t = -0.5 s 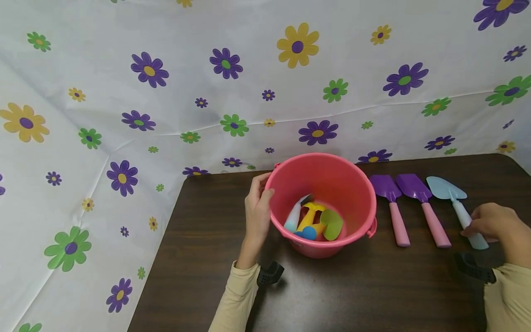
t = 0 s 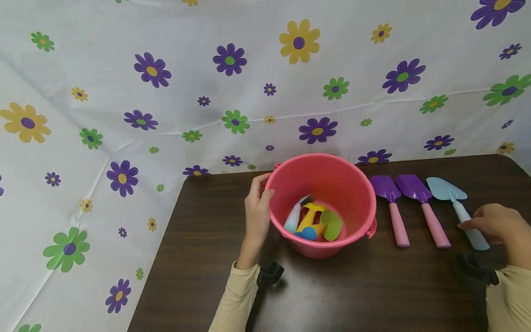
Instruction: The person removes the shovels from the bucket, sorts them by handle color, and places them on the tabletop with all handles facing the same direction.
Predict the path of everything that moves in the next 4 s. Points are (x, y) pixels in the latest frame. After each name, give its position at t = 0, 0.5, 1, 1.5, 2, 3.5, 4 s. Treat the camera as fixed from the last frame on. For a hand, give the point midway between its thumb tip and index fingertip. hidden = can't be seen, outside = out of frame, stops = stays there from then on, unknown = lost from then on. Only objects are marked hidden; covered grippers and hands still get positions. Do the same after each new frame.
green trowel with yellow handle: (323, 228) (323, 228) (323, 228) (323, 228) (323, 228) (318, 224) (314, 219)

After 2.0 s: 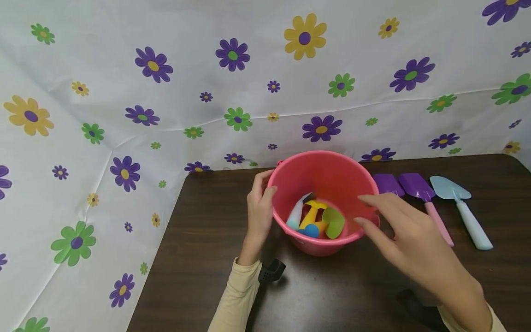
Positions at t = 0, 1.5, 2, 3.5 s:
green trowel with yellow handle: (324, 225) (321, 223) (317, 218) (346, 202)
right hand: (357, 213) (308, 230) (309, 224) (341, 207)

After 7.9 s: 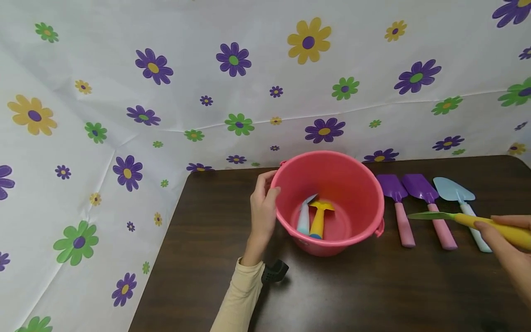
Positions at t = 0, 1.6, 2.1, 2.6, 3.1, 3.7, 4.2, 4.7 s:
green trowel with yellow handle: hidden hidden hidden (429, 251) (437, 285) stops
light blue trowel: (304, 212) (304, 212) (304, 212) (304, 212) (304, 212) (304, 212) (304, 212) (303, 224)
purple shovel with pink handle: (399, 207) (399, 207) (394, 205) (381, 200) stops

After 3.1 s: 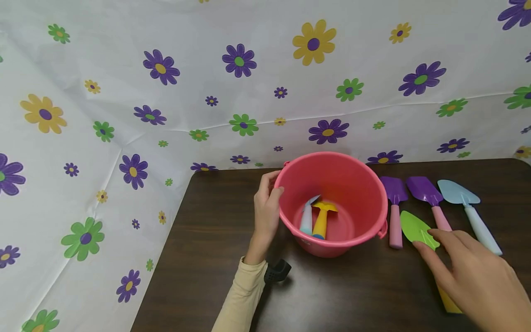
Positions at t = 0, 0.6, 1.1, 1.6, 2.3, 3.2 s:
light blue trowel: (308, 212) (308, 212) (308, 212) (306, 224) (322, 212) (323, 197)
right hand: (431, 245) (357, 213) (310, 230) (304, 239) (312, 225) (329, 208)

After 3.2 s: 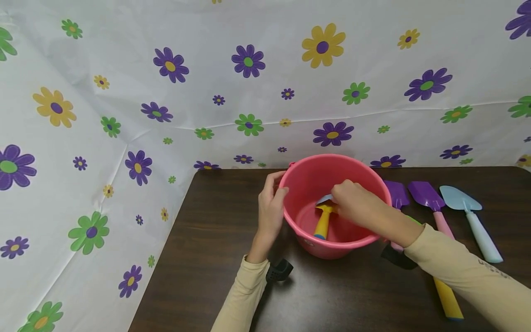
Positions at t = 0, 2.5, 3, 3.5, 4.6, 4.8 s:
light blue trowel: (327, 198) hidden hidden (498, 248) (481, 263) (481, 264)

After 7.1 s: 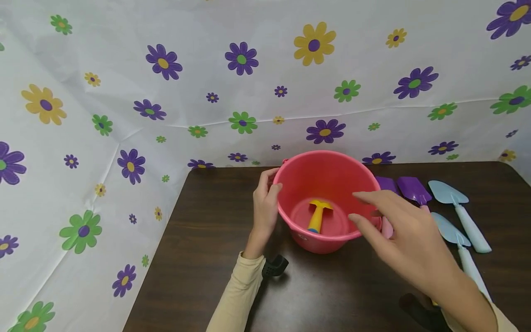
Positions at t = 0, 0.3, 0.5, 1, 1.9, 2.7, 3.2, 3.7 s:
right hand: (353, 213) (322, 210) (314, 208) (307, 223) (305, 231) (315, 235) (316, 232) (319, 227)

